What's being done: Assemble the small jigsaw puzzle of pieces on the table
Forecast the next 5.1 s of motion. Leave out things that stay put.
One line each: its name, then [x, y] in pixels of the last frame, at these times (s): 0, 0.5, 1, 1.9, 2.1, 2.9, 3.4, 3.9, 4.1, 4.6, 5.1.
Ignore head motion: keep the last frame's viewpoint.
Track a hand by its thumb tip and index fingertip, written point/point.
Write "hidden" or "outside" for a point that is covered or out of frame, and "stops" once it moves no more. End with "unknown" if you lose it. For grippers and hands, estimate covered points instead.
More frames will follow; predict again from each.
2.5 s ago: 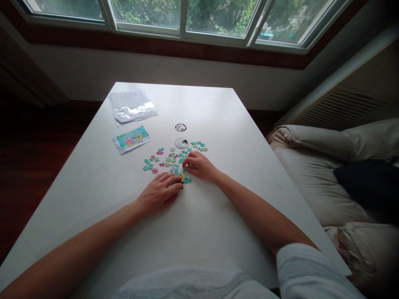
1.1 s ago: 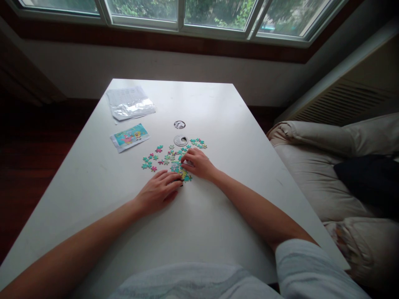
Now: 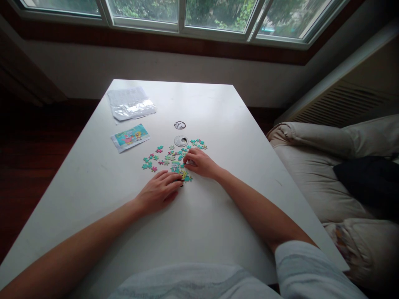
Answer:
partly assembled cartoon puzzle section: [182, 175] [182, 175] [182, 175] [182, 175] [182, 175] [174, 167] [174, 165] [174, 168] [174, 169] stops
left hand: [176, 191]/[185, 186] [176, 191]/[184, 186] [176, 191]/[184, 186] [176, 191]/[184, 186] [176, 191]/[184, 186] [169, 180]/[176, 176] [168, 179]/[175, 175] [168, 180]/[175, 177] [169, 180]/[175, 176] [170, 185]/[178, 181] [171, 185]/[178, 182]

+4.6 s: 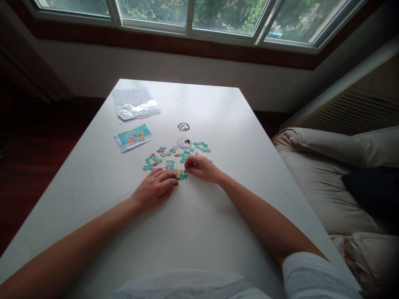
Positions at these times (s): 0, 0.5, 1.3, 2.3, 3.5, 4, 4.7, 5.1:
right hand: [189, 169]/[186, 169] [185, 170]/[182, 171] [184, 170]/[185, 170] [182, 170]/[185, 171] [183, 169]/[185, 170] [183, 169]/[185, 170] [200, 151]/[201, 154] [212, 145]/[212, 148]

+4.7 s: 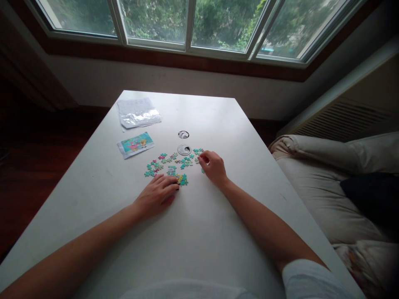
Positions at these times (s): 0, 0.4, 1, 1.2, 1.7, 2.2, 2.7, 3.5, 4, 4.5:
right hand: [200, 158]/[201, 160] [211, 152]/[211, 155] [210, 153]/[209, 156] [213, 151]/[210, 152] [211, 154]/[210, 156] [211, 154]/[210, 156] [210, 155]/[209, 156] [208, 158]/[208, 156] stops

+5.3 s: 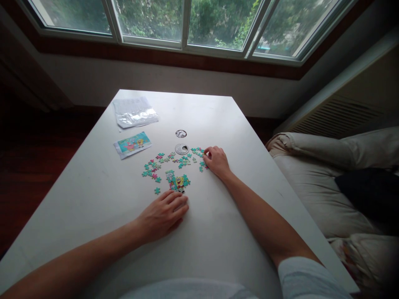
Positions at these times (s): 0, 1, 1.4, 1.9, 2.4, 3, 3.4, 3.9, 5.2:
left hand: [181, 218]/[188, 210] [179, 211]/[186, 208] stops

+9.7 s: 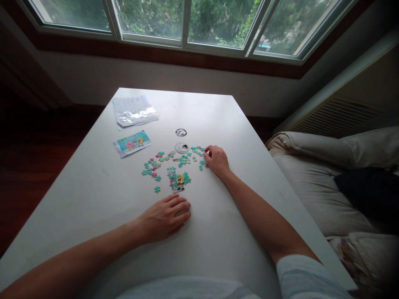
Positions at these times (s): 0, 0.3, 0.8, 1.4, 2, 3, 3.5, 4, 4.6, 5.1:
left hand: [182, 223]/[189, 218] [182, 222]/[190, 217] [182, 221]/[189, 216] [181, 212]/[186, 210] [180, 210]/[186, 207] stops

